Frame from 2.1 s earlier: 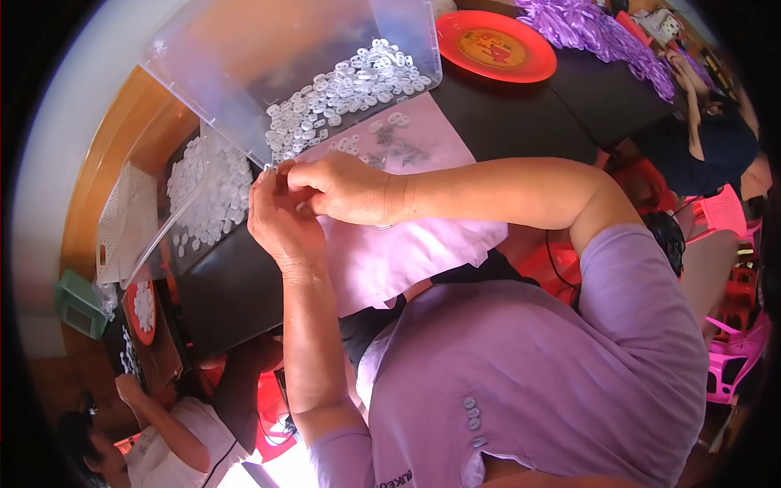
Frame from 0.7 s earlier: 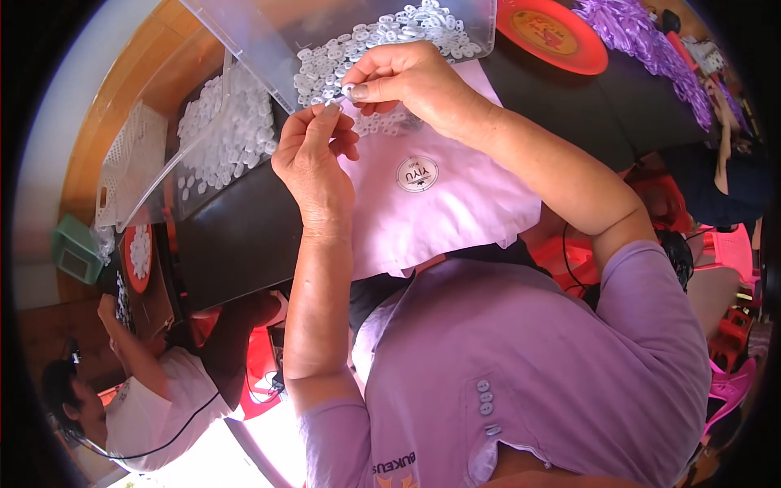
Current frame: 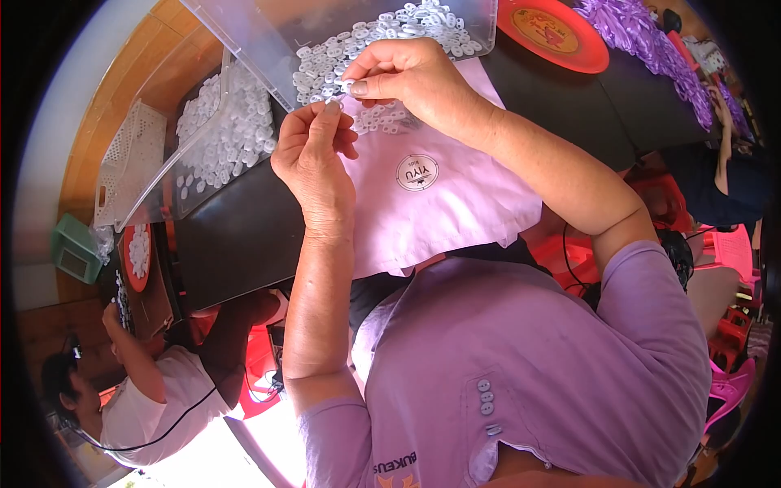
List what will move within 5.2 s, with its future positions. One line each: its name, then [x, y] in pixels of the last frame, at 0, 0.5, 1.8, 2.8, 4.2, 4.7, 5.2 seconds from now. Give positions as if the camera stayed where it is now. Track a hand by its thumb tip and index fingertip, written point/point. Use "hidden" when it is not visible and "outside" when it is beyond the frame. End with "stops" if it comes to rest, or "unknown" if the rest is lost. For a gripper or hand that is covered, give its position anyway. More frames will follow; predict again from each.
clear plastic storage bin: [342, 30] [342, 30] [342, 30] [342, 30] [338, 22] [345, 16] [342, 11]
white oval plastic cap: [331, 101] [337, 98] [360, 125] [363, 130] hidden hidden hidden
white plastic insert with holes: [347, 85] [345, 89] [361, 120] [363, 126] hidden hidden hidden
left hand: [330, 106]/[332, 110] [335, 103]/[336, 102] [376, 125]/[355, 108] [385, 131]/[352, 112] [270, 79]/[253, 70] [380, 138]/[379, 134] [370, 142]/[360, 127]
right hand: [354, 88]/[348, 85] [353, 88]/[345, 86] [362, 115]/[377, 128] [364, 121]/[374, 134] [373, 23]/[383, 43] [373, 16]/[380, 35] [400, 35]/[410, 45]

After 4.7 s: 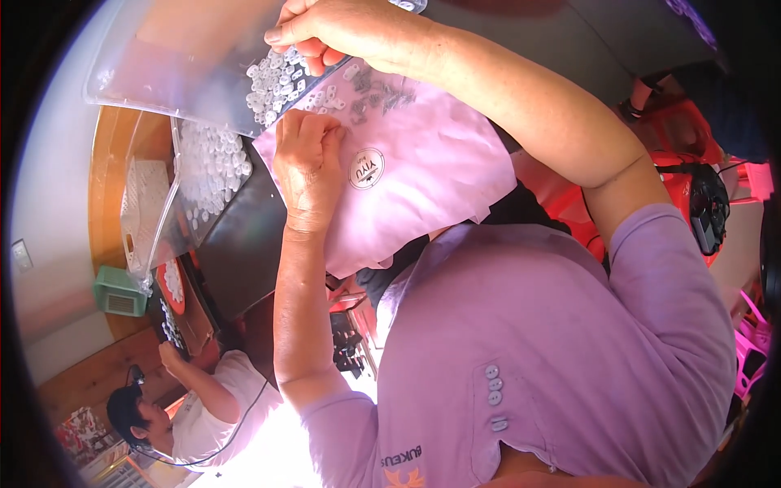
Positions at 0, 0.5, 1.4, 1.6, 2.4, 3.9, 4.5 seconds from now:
clear plastic storage bin: [238, 51] [235, 47] [246, 66] stops
left hand: [338, 133]/[334, 130] [326, 141]/[310, 132] [386, 167]/[383, 162] [385, 171]/[382, 161] [366, 189]/[359, 185] [314, 144]/[297, 131] [314, 119]/[304, 116]
right hand: [267, 35]/[280, 49] [307, 36]/[322, 40] [335, 98]/[339, 95] [372, 96]/[370, 91] [310, 83]/[296, 89] [367, 76]/[359, 77] [362, 73]/[357, 73]

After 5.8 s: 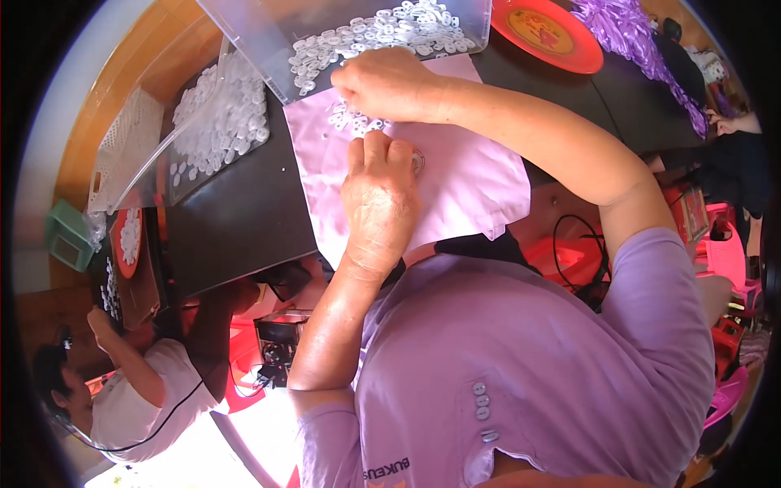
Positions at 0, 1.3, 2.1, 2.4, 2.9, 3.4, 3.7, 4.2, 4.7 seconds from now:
white oval plastic cap: hidden hidden hidden hidden hidden [429, 171] [422, 173] [406, 167] [412, 169]
left hand: [406, 165]/[409, 152] [421, 189]/[425, 169] [423, 182]/[427, 168] [422, 192]/[426, 169] [423, 179]/[427, 164] [421, 184]/[423, 167] [417, 181]/[420, 166] [407, 176]/[406, 166] [412, 179]/[405, 171]
right hand: [363, 98]/[362, 95] [389, 116]/[390, 114] [382, 127]/[368, 132] [415, 124]/[413, 122] [380, 97]/[386, 95] [359, 116]/[357, 115] [355, 98]/[347, 102] [436, 82]/[430, 80] [397, 88]/[399, 85]

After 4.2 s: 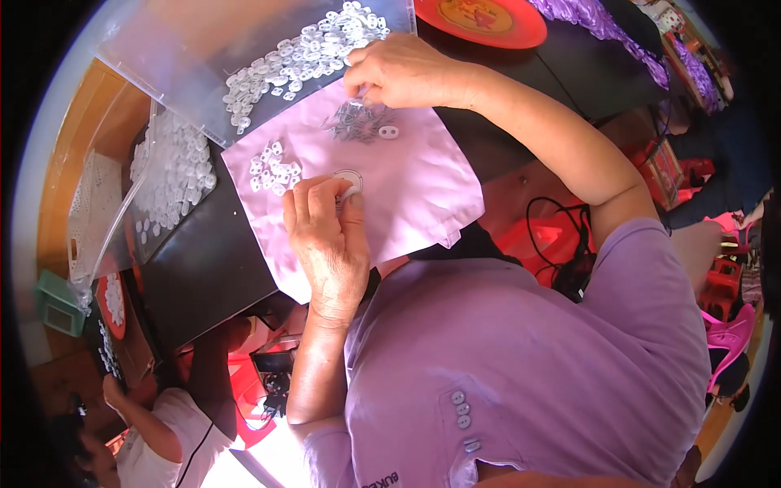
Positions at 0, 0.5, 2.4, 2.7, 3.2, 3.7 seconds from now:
white oval plastic cap: [349, 189] [356, 189] hidden hidden [336, 188] [324, 172]
left hand: [353, 197]/[349, 187] [359, 199]/[350, 193] [368, 198]/[360, 190] [367, 197]/[361, 192] [336, 193]/[330, 194] [314, 170]/[322, 162]
right hand: [370, 91]/[364, 90] [329, 107]/[331, 103] [263, 88]/[258, 93] [258, 100]/[252, 105] [357, 97]/[359, 92] [399, 128]/[402, 126]

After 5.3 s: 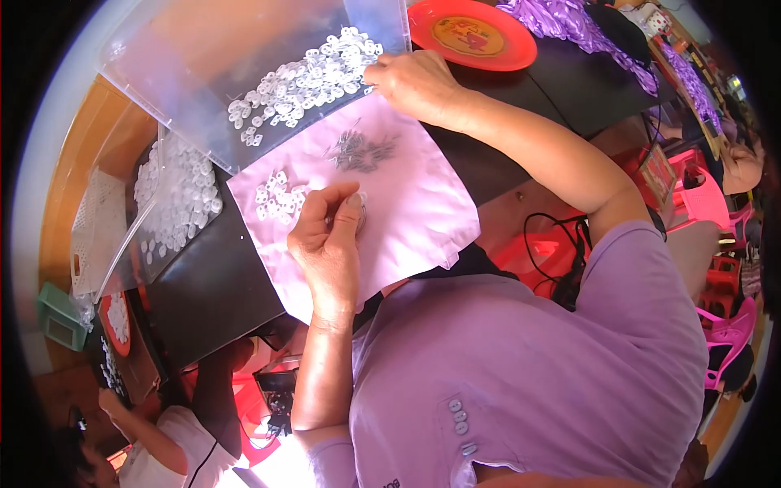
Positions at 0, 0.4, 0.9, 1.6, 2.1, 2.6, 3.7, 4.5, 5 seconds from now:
white oval plastic cap: [361, 196] [378, 219] [379, 220] [382, 216] stops
white plastic insert with holes: hidden hidden [394, 89] [349, 149] stops
left hand: [353, 198]/[353, 188] [370, 224]/[370, 217] [373, 225]/[372, 220] [375, 218]/[374, 213] stops
right hand: [381, 87]/[383, 81] [401, 109]/[404, 105] [400, 85]/[407, 84] [384, 89]/[377, 86] [376, 86]/[377, 84] [388, 87]/[387, 90] [378, 90]/[379, 93] [364, 102]/[364, 97] [361, 107]/[365, 102]

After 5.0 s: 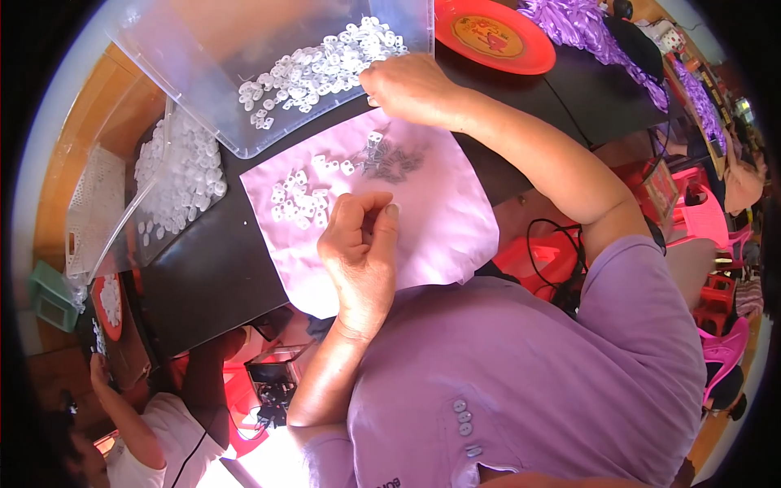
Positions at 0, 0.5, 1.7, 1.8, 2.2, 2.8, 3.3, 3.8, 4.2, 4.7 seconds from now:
white plastic insert with holes: hidden hidden hidden hidden hidden hidden hidden [386, 81] [390, 82] [375, 96]
left hand: [390, 212]/[388, 204] [389, 207]/[389, 199] [389, 185]/[388, 179] [389, 186]/[387, 180] [388, 187]/[388, 179] [392, 187]/[392, 180] [396, 185]/[395, 178] [387, 184]/[385, 175] [385, 188]/[387, 181] [357, 169]/[357, 161]
right hand: [379, 98]/[383, 93] [383, 107]/[380, 104] [349, 81]/[351, 80] [359, 83]/[361, 81] [346, 97]/[342, 98] [325, 108]/[325, 111] [314, 137]/[321, 133] [389, 73]/[389, 70] [389, 82]/[391, 80] [375, 93]/[381, 90]

